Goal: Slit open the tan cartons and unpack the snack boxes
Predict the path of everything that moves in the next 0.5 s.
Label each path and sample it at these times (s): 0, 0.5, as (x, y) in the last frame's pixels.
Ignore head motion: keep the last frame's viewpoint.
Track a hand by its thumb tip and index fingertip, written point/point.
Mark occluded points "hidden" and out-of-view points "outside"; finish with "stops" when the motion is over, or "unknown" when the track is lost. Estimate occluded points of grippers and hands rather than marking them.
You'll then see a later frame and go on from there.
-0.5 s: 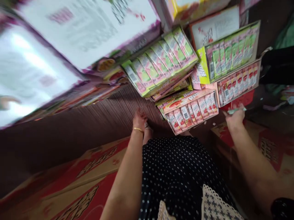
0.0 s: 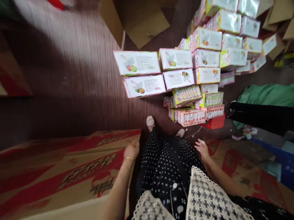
left hand: (134, 143)/(135, 141) (111, 177)/(109, 172)
right hand: (200, 140)/(197, 140) (183, 120)/(180, 121)

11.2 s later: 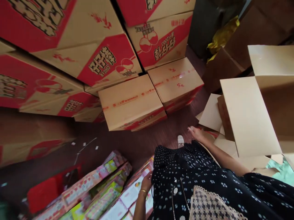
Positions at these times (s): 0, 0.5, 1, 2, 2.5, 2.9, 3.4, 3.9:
small utility knife: (190, 129) (163, 105) (158, 94) (155, 91) (154, 92) (158, 99) (161, 96) (134, 96)
left hand: (150, 172)/(154, 171) (141, 107)/(144, 105) (147, 88)/(152, 87) (148, 86)/(151, 89) (149, 86)/(151, 89) (149, 86)/(151, 89) (147, 86)/(152, 87) (113, 117)/(113, 117)
right hand: (190, 128)/(189, 130) (164, 106)/(162, 109) (158, 95)/(157, 98) (154, 90)/(155, 94) (155, 92)/(156, 96) (158, 98)/(160, 102) (162, 96)/(163, 99) (135, 96)/(139, 98)

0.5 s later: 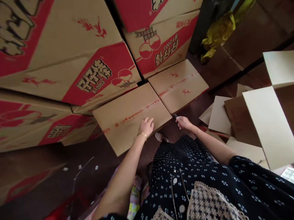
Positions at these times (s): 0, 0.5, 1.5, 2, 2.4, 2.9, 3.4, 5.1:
small utility knife: (176, 117) (166, 104) (160, 99) (160, 102) (166, 108) (168, 105) (141, 111) (96, 124)
left hand: (151, 123)/(152, 119) (152, 98)/(156, 96) (153, 96)/(155, 98) (153, 96)/(155, 98) (153, 96)/(155, 98) (153, 97)/(157, 96) (119, 137)/(119, 137) (110, 142)/(114, 138)
right hand: (177, 118)/(176, 122) (166, 105)/(167, 109) (160, 99)/(160, 103) (161, 102)/(162, 105) (166, 107)/(168, 111) (170, 105)/(171, 108) (143, 111)/(146, 112) (92, 123)/(96, 121)

